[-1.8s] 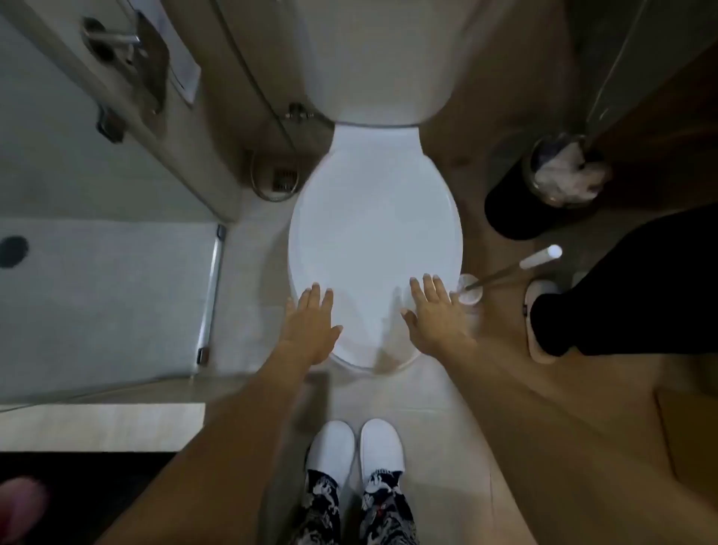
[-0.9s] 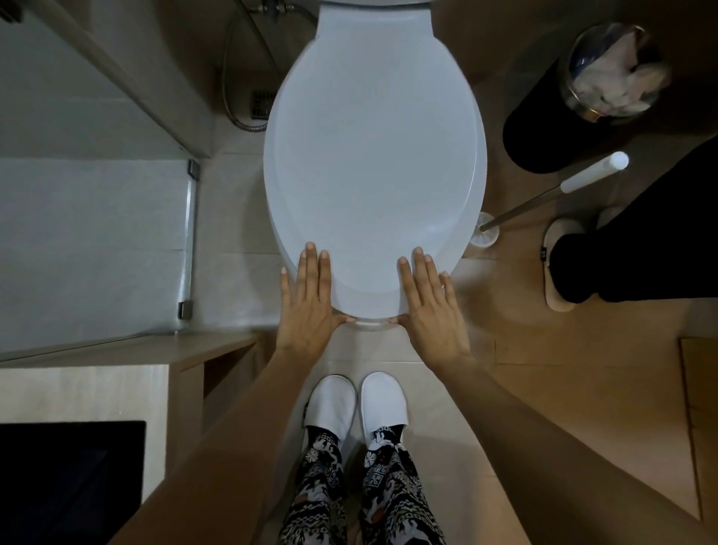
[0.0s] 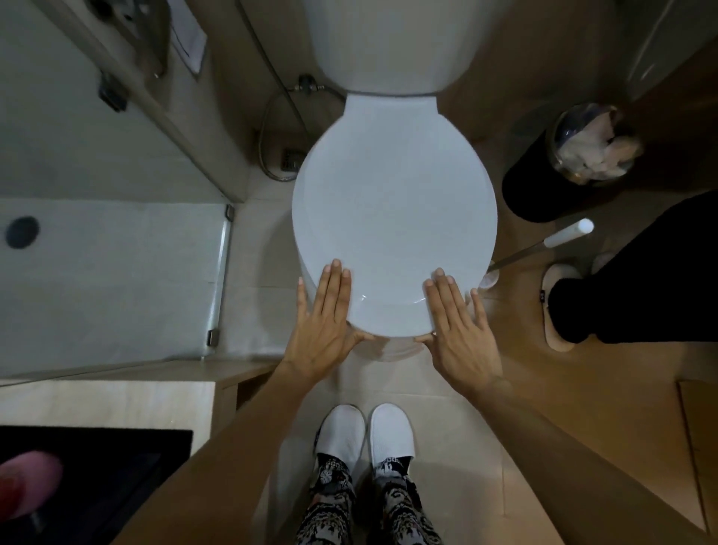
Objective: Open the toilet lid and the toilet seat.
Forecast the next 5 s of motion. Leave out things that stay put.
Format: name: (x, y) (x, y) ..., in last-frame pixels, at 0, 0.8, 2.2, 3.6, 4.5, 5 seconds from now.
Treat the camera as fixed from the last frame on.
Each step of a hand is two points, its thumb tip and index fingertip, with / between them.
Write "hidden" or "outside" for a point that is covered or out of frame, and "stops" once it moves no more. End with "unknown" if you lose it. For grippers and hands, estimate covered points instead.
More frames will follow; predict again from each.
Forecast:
white toilet lid: (394, 219) (409, 37) outside (409, 27) stops
left hand: (373, 324)/(341, 269) outside outside (367, 338)/(357, 299) (360, 350)/(353, 301) (363, 340)/(356, 299)
right hand: (421, 328)/(434, 279) outside outside (405, 331)/(412, 298) (415, 351)/(416, 308) (418, 344)/(418, 306)

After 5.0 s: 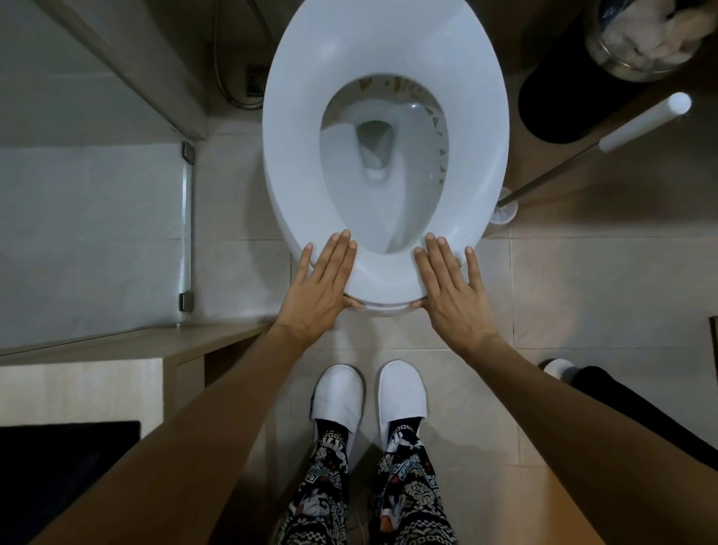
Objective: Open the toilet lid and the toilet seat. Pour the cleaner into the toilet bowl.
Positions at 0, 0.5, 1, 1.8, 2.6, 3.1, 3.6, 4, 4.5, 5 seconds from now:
white toilet seat ring: (385, 155) (389, 149) outside outside outside outside stops
left hand: (358, 292)/(345, 239) (355, 276)/(342, 216) outside unknown
right hand: (427, 292)/(427, 243) (439, 266)/(452, 218) outside unknown

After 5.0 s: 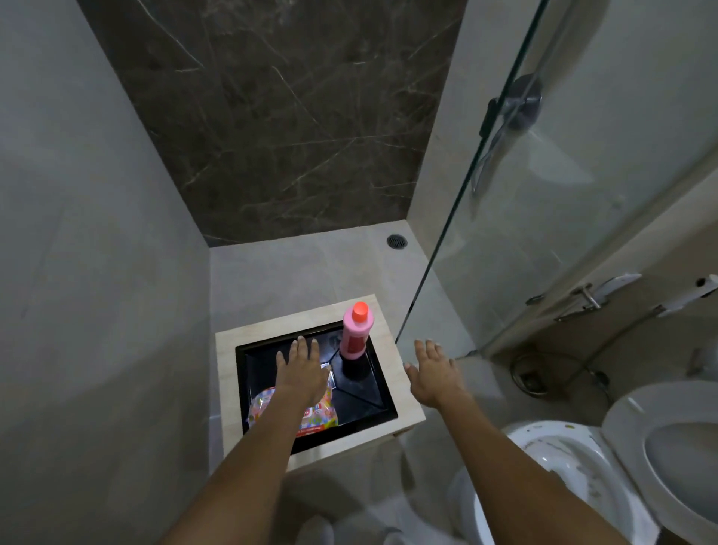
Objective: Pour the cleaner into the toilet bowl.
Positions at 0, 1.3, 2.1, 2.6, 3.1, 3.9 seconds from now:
pink cleaner bottle: (356, 334) (343, 327) (343, 330) (417, 366) (519, 435) (601, 528)
orange bottle cap: (360, 310) (334, 309) (326, 307) (402, 334) (514, 397) (605, 483)
left hand: (325, 362)/(312, 335) (331, 312)/(333, 295) (332, 307)/(323, 299) (376, 336)/(406, 327) (506, 396)/(515, 386) (585, 470)/(615, 480)
right hand: (407, 361)/(418, 337) (338, 345)/(355, 314) (334, 346)/(351, 318) (402, 378)/(426, 346) (499, 444)/(539, 413) (586, 532)/(630, 515)

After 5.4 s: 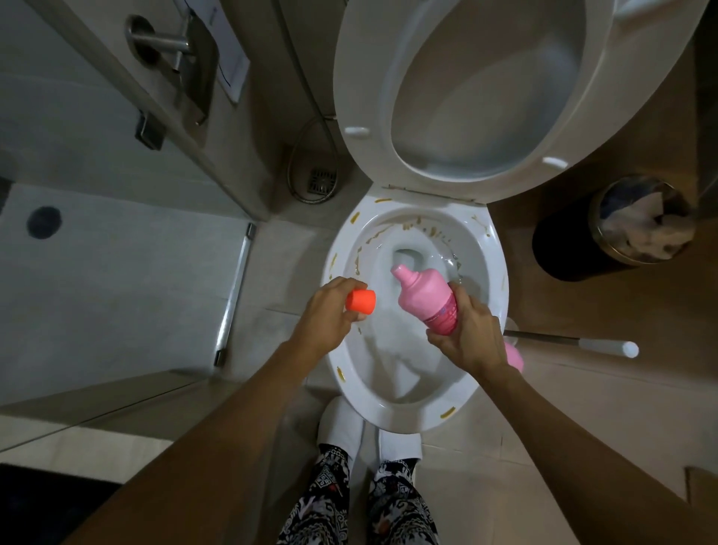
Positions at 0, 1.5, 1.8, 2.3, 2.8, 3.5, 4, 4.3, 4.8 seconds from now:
pink cleaner bottle: (440, 308) (405, 307) (413, 358) (479, 394) (504, 331) (467, 260) (433, 276) (423, 298) (414, 318)
orange bottle cap: (361, 301) (329, 310) (329, 315) (365, 336) (373, 331) (367, 282) (354, 248) (368, 253) (385, 306)
left hand: (359, 316)/(363, 286) (323, 325)/(325, 299) (322, 329)/(326, 303) (361, 352)/(363, 324) (370, 343)/(371, 317) (357, 297)/(363, 271) (350, 264)/(352, 233) (368, 269)/(369, 231) (372, 322)/(396, 284)
right hand: (431, 333)/(448, 288) (403, 333)/(411, 296) (412, 382)/(416, 342) (470, 421)/(476, 374) (490, 356)/(513, 325) (454, 287)/(475, 250) (410, 300)/(437, 257) (405, 324)/(429, 269) (396, 340)/(417, 280)

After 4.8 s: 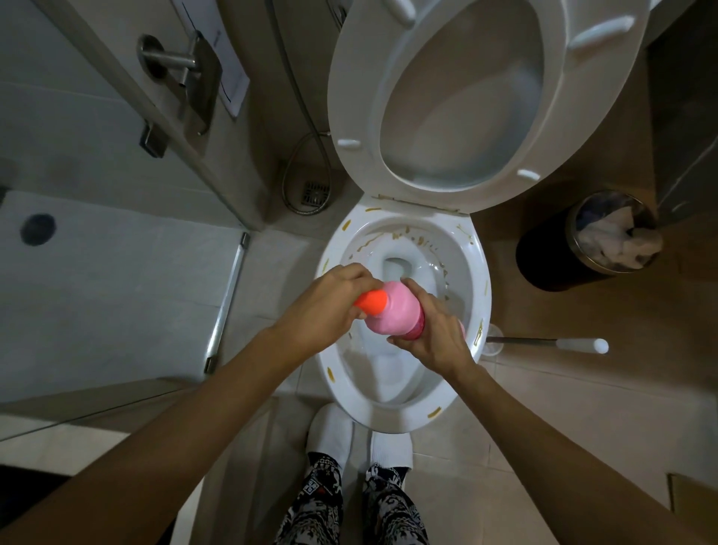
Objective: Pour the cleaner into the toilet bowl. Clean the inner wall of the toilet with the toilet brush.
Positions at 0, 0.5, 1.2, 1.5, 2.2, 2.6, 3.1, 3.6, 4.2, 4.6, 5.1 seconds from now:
pink cleaner bottle: (401, 314) (383, 325) (273, 388) (171, 468) outside outside outside outside outside outside hidden
orange bottle cap: (372, 301) (359, 318) (219, 404) (67, 520) outside outside outside outside outside outside hidden
left hand: (361, 316)/(383, 281) (343, 336)/(370, 291) (214, 418)/(214, 383) (52, 542)/(61, 467) outside outside outside outside (34, 530)/(1, 468) (225, 348)/(193, 294) (408, 267)/(382, 222)
right hand: (384, 337)/(404, 280) (370, 351)/(390, 287) (273, 421)/(276, 340) (188, 496)/(180, 396) outside outside outside outside (188, 434)/(199, 356) (366, 311)/(383, 249) (524, 292)/(546, 242)

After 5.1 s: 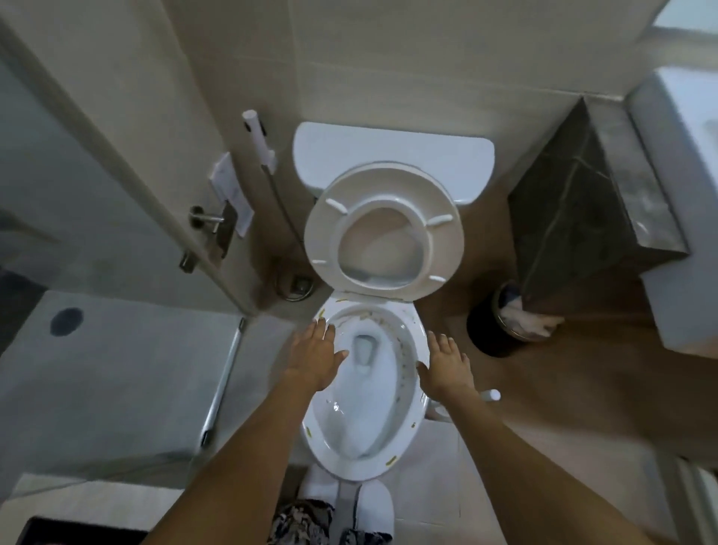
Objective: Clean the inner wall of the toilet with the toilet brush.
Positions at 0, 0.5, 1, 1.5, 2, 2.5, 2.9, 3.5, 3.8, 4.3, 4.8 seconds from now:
toilet brush with white handle: (482, 397) (482, 397) (482, 397) (473, 392) (483, 395) (506, 398) (487, 360) (380, 371) (367, 370) (348, 391) (351, 397)
left hand: (345, 345)/(332, 319) (414, 321)/(415, 290) (467, 279)/(481, 253) (464, 267)/(476, 244) (462, 256)/(470, 234) (455, 229)/(466, 196) (416, 204)/(426, 163) (406, 192)/(411, 154) (408, 191)/(407, 156) (410, 193)/(408, 150) (411, 193)/(407, 148)
right hand: (419, 357)/(432, 326) (456, 385)/(472, 362) (472, 387)/(483, 362) (471, 396)/(474, 389) (492, 406)/(493, 406) (524, 419)/(522, 416) (521, 403)/(526, 406) (401, 401)/(403, 401) (385, 406)/(384, 408) (370, 420)/(364, 408) (374, 426)/(367, 411)

